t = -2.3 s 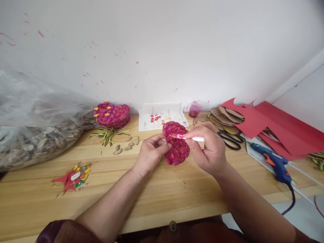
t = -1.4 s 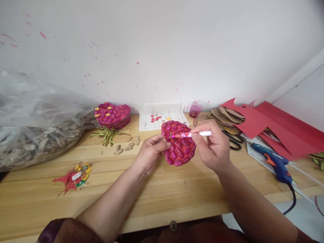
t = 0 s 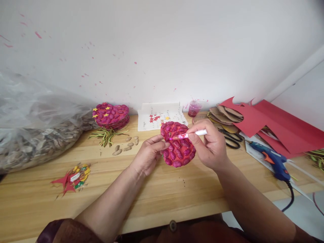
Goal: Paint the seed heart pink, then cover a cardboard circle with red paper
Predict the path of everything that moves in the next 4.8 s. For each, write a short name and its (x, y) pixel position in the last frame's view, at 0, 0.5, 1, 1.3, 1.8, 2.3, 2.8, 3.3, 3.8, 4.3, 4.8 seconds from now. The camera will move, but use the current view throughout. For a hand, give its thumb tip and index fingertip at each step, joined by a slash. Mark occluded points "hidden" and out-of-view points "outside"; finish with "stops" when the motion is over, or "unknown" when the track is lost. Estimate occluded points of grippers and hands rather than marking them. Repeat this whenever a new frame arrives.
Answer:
white paintbrush with pink tip: (188, 135) (187, 135) (188, 135) (188, 135) (187, 135) (190, 133) (189, 132) (193, 131) stops
right hand: (191, 135)/(190, 134) (191, 135)/(190, 134) (190, 135)/(190, 134) (191, 134)/(190, 134) (190, 135)/(189, 136) (192, 133)/(192, 134) (192, 133)/(192, 133) (195, 131)/(194, 130) (195, 131)/(194, 130) (195, 130)/(195, 129) (196, 128)/(195, 128)

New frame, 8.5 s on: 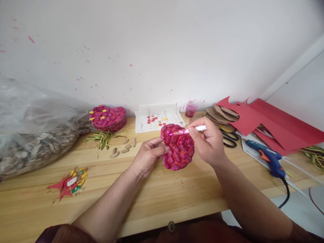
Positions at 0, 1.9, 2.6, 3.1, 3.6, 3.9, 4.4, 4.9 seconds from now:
pink seed-covered heart: (178, 147) (122, 150) outside outside (7, 219) stops
white paintbrush with pink tip: (188, 131) (191, 120) (187, 122) (186, 123) (187, 123) (189, 122) (196, 117) (200, 115)
left hand: (172, 148)/(170, 140) (102, 165)/(98, 157) unknown
right hand: (191, 130)/(190, 130) (193, 120)/(194, 122) (189, 124)/(190, 124) (188, 124)/(189, 125) (188, 122)/(190, 125) (190, 121)/(190, 122) (200, 114)/(202, 121) (206, 111)/(206, 119)

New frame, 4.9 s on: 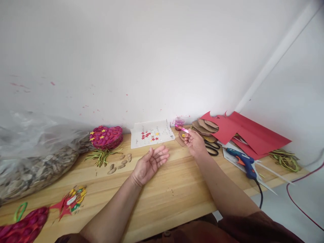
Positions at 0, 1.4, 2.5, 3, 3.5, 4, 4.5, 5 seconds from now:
white paintbrush with pink tip: (184, 130) (213, 126) hidden hidden hidden hidden hidden hidden
red paper sheet with curved cutouts: (225, 128) (225, 128) (225, 128) (227, 128) (219, 143) (181, 174) (183, 170) (182, 169)
left hand: (155, 149)/(163, 146) (165, 159)/(168, 152) (164, 156)/(167, 157) (165, 156)/(168, 155) (165, 159)/(174, 164) (171, 165)/(172, 168) stops
right hand: (188, 127)/(190, 133) (217, 127)/(214, 128) (224, 132)/(231, 126) (233, 123)/(232, 124) (224, 146)/(230, 144) (191, 209)/(188, 208) (201, 136)/(199, 131) (203, 130)/(206, 125)

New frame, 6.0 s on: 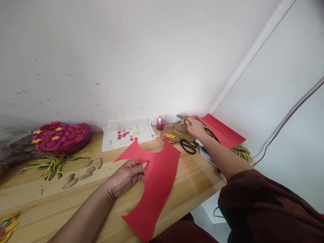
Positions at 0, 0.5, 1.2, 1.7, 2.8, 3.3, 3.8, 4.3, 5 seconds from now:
red paper sheet with curved cutouts: (160, 170) (156, 181) (155, 189) (154, 187) (167, 175) (202, 132) (147, 128) (141, 138) (137, 141)
rounded cardboard cutout with yellow loop and tassel: (184, 127) (158, 154) (143, 167) (144, 165) (145, 161) (140, 153) (143, 160) (138, 160) hidden
left hand: (148, 165)/(149, 170) (136, 151)/(153, 161) (144, 161)/(150, 156) (145, 160)/(145, 165) (142, 158)/(146, 154) (139, 153)/(143, 151) (145, 163)/(146, 158) (138, 151)/(138, 150) (142, 157)/(141, 152)
right hand: (185, 122)/(185, 121) (182, 154)/(165, 153) (159, 167)/(160, 167) (157, 167)/(159, 170) (180, 158)/(175, 154) (216, 132)/(219, 125) (162, 137)/(163, 128) (153, 147)/(153, 138) (153, 147)/(153, 139)

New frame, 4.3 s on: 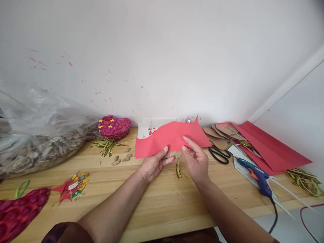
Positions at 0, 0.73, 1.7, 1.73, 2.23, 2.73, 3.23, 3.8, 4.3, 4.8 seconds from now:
red paper sheet with curved cutouts: (172, 137) (169, 138) (175, 156) (175, 153) (179, 153) (177, 144) (174, 143) (171, 140) (173, 143) (172, 145)
left hand: (169, 148)/(168, 147) (173, 153)/(171, 149) (172, 154)/(173, 148) (172, 154)/(173, 148) (174, 156)/(174, 149) (172, 151)/(169, 144) (170, 151)/(167, 143) (167, 147)/(162, 140) (165, 144)/(161, 139) (165, 145)/(162, 139)
right hand: (183, 147)/(183, 138) (183, 146)/(183, 139) (190, 143)/(189, 125) (187, 142)/(188, 126) (186, 140)/(187, 130) (187, 145)/(186, 149) (187, 146)/(185, 136) (188, 144)/(187, 145) (189, 146)/(188, 149) (189, 147)/(194, 152)

